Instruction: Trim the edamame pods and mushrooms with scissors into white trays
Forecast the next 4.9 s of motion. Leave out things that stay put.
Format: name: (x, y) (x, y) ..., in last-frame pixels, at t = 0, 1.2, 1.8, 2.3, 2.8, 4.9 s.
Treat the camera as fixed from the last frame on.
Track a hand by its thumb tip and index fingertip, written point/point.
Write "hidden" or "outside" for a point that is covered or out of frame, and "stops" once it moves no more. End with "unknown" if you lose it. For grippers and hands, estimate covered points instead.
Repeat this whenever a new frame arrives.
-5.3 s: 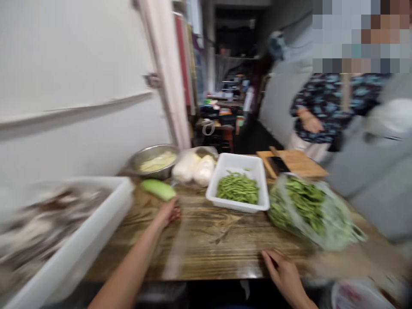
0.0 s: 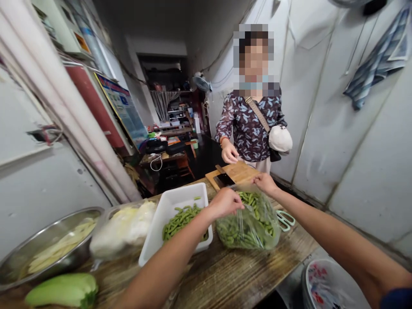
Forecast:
plastic bag of napa cabbage: (124, 229) (124, 229) (124, 229) (137, 221) (129, 225) (114, 244)
left hand: (244, 206)/(243, 210) (251, 228)/(260, 214) (102, 235)/(87, 219) (123, 202)/(125, 202) (112, 243)/(115, 232) (63, 256)/(68, 251)

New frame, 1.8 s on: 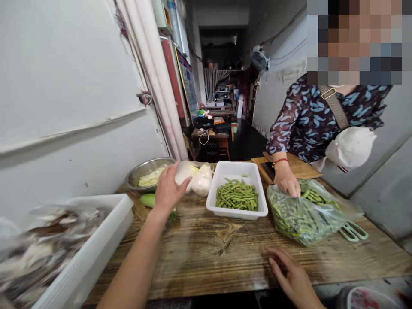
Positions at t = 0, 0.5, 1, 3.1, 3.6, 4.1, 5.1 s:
plastic bag of napa cabbage: (196, 178) (198, 179) (193, 180) (188, 189) stops
steel bowl of potato slices: (151, 174) (151, 174) (151, 174) (153, 173) (155, 163) (174, 146) (340, 249)
left hand: (191, 178)/(181, 164) (194, 160)/(194, 161) (188, 187)/(189, 181) (157, 184)/(158, 183) (155, 175)/(156, 172) (167, 161)/(173, 158) (315, 269)/(322, 263)
right hand: (272, 263)/(266, 255) (211, 192)/(208, 182) (195, 170)/(198, 168) unknown

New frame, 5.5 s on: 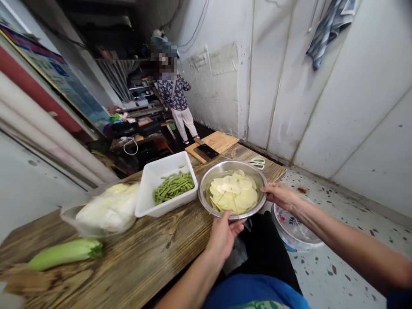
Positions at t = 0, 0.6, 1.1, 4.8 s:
steel bowl of potato slices: (232, 191) (221, 183) stops
right hand: (256, 189)/(267, 189) (230, 205)/(240, 211) (240, 201)/(242, 209) unknown

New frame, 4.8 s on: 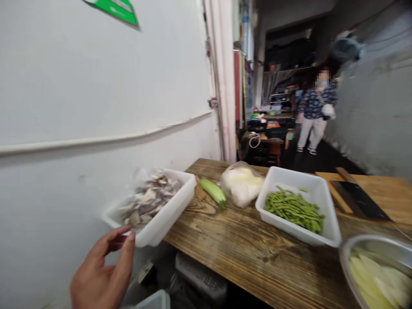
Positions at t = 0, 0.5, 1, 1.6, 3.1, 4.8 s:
white tray of bagged brown mushrooms: (153, 301) (153, 301) (153, 301) outside outside (209, 246)
left hand: (129, 233)/(127, 228) (117, 222)/(116, 233) outside/(86, 308) outside outside unknown

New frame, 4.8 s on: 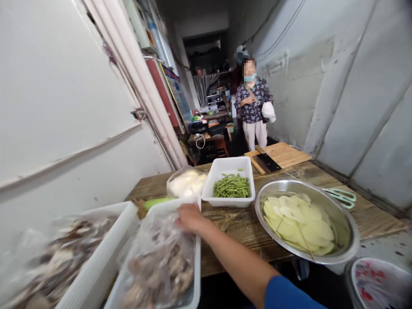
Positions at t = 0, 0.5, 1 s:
white tray of bagged brown mushrooms: (161, 262) (166, 229) (166, 229)
right hand: (175, 221)/(178, 218) (248, 303)/(236, 288) (305, 239)/(312, 246)

